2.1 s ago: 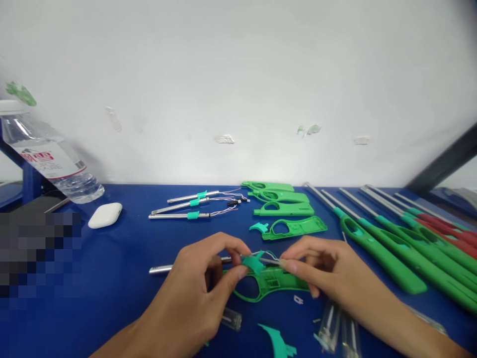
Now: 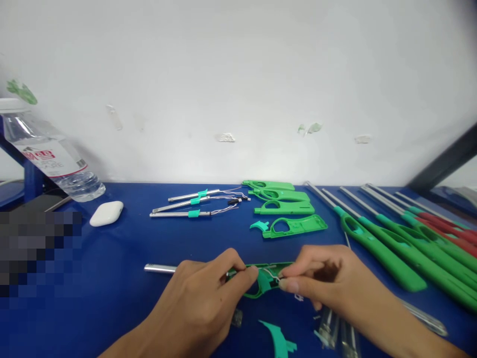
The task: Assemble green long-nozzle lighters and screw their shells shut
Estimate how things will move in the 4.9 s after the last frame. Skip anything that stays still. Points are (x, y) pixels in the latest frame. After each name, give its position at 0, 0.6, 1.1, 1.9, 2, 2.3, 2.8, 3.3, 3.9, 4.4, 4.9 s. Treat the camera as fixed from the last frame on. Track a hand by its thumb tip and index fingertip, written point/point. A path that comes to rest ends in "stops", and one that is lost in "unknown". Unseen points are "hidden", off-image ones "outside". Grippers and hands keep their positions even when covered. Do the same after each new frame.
metal nozzle with igniter wires: (175, 270) (176, 270) (176, 272) (175, 273) (175, 273) (175, 271) (175, 270) (157, 269) (210, 266) (206, 261) (167, 265)
teal plastic trigger: (264, 280) (265, 280) (264, 281) (264, 283) (263, 284) (264, 285) (262, 280) (258, 280) (257, 274) stops
left hand: (234, 275)/(261, 273) (236, 276)/(259, 277) (238, 278)/(262, 275) (227, 280)/(259, 278) (226, 278)/(259, 279) (230, 275)/(261, 278) (238, 269)/(260, 270) (231, 267)/(253, 271) (214, 266)/(229, 271) (212, 264)/(220, 271) (240, 275)/(247, 275)
right hand: (274, 287)/(283, 287) (273, 278)/(282, 287) (274, 278)/(282, 284) (272, 289)/(281, 294) (272, 290)/(281, 297) (276, 294)/(285, 302) (275, 277)/(275, 281) (274, 281)/(272, 285) (278, 278)/(275, 281) (278, 278)/(275, 281) (275, 282)/(274, 284)

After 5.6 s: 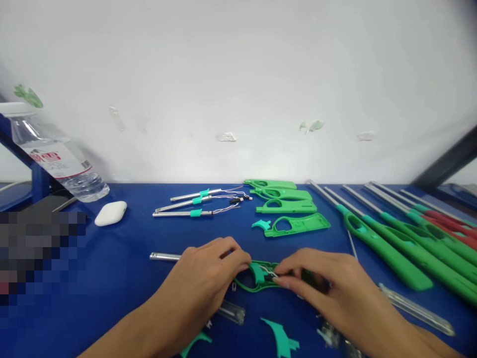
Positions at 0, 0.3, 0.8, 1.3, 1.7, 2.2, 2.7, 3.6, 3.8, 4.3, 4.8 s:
green lighter shell half: (271, 272) (271, 273) (271, 274) (271, 272) (271, 272) (270, 271) (269, 272) (257, 265) stops
teal plastic trigger: (257, 272) (257, 271) (256, 272) (258, 273) (258, 272) (255, 271) (255, 270) (246, 265) stops
left hand: (235, 264)/(251, 269) (239, 259)/(250, 267) (231, 261)/(249, 269) (254, 282)/(253, 280) (250, 278)/(254, 279) (249, 279)/(250, 278) (251, 278)/(251, 278) (240, 272)/(246, 271) (240, 268)/(246, 269) (241, 267)/(244, 271) (240, 270)/(244, 274)
right hand: (279, 277)/(275, 280) (278, 275)/(275, 278) (277, 278)/(276, 283) (278, 281)/(272, 286) (275, 279)/(277, 286) (278, 277)/(270, 282) (278, 273)/(272, 279) (262, 269)/(260, 274) (261, 266)/(261, 273) (261, 269)/(263, 275) (267, 274)/(259, 278)

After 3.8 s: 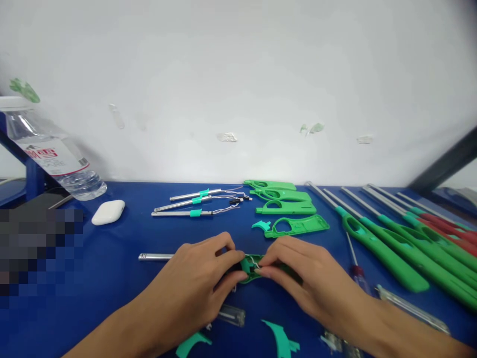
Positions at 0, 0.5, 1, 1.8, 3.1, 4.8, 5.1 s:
green lighter shell half: (256, 266) (259, 266) (259, 265) (257, 268) (271, 285) stops
metal nozzle with igniter wires: (171, 257) (172, 258) (173, 258) (165, 267) (185, 253) stops
teal plastic trigger: (247, 265) (248, 266) (248, 267) (248, 270) (254, 281) stops
left hand: (241, 269)/(247, 270) (242, 269)/(245, 272) (241, 271)/(245, 275) (241, 275)/(241, 280) (245, 284)/(252, 283) stops
right hand: (263, 268)/(263, 274) (263, 271)/(265, 276) (269, 275)/(260, 280) (264, 274)/(258, 278) (269, 274)/(265, 276) (269, 274)/(273, 284) (268, 262)/(268, 261)

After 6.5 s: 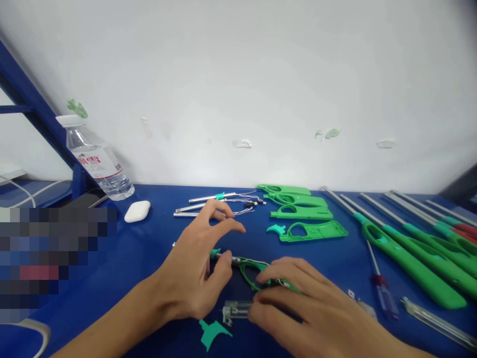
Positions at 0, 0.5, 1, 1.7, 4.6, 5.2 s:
green lighter shell half: (265, 279) (282, 281) stops
metal nozzle with igniter wires: (212, 255) (191, 249) (194, 252) (194, 252) (201, 249) (199, 256)
clear plastic fuel tank: (242, 311) (313, 216) (303, 231) (300, 240) hidden (320, 259)
small white valve lever: (227, 322) (227, 322) (227, 322) hidden hidden (306, 248)
left hand: (231, 253)/(246, 237) (244, 277)/(255, 288) (246, 320)/(251, 323) (265, 327)/(252, 314) (265, 264)/(276, 273) (254, 267)/(273, 266)
right hand: (263, 306)/(249, 315) (325, 222)/(310, 214) (317, 235)/(302, 230) (312, 246)/(298, 225) unknown

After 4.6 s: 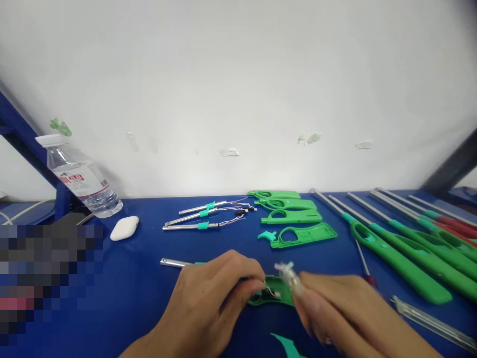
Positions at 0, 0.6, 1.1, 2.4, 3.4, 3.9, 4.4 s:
green lighter shell half: (273, 290) (275, 290) (281, 302) (285, 305) stops
metal nozzle with igniter wires: (188, 265) (188, 271) (183, 294) stops
teal plastic trigger: hidden (256, 287) (264, 299) (268, 304) stops
clear plastic fuel tank: hidden (307, 266) (308, 289) (322, 286) (321, 272) (321, 273) (321, 280)
small white valve lever: hidden (295, 255) (294, 287) (307, 279) (309, 264) (310, 266) (307, 275)
left hand: (252, 276)/(261, 285) (244, 280)/(263, 276) (251, 292)/(275, 292) (252, 289)/(269, 293) (253, 293)/(267, 296) (252, 294)/(264, 301) (244, 295)/(261, 309)

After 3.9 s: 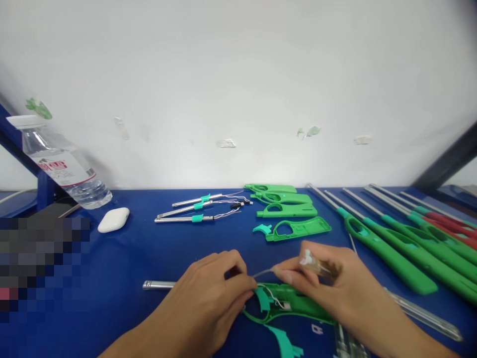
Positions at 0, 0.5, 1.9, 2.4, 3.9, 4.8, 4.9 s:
green lighter shell half: (278, 300) (279, 300) (281, 301) (281, 305) (278, 309) stops
clear plastic fuel tank: (317, 266) (316, 272) (296, 276) (294, 284) (290, 291) (286, 291) (285, 291)
small white valve lever: (306, 259) (302, 267) (281, 271) (280, 281) (277, 291) stops
left hand: (246, 286)/(258, 293) (238, 287)/(254, 301) (255, 273)/(271, 271) (260, 277)/(275, 280) (260, 288)/(277, 291) (255, 282)/(271, 293) (255, 282)/(272, 293)
right hand: (279, 266)/(316, 286) (278, 270)/(295, 294) (287, 277)/(301, 303) (284, 285)/(301, 312) (284, 299)/(289, 320) (284, 299)/(288, 309) (283, 299)/(291, 313)

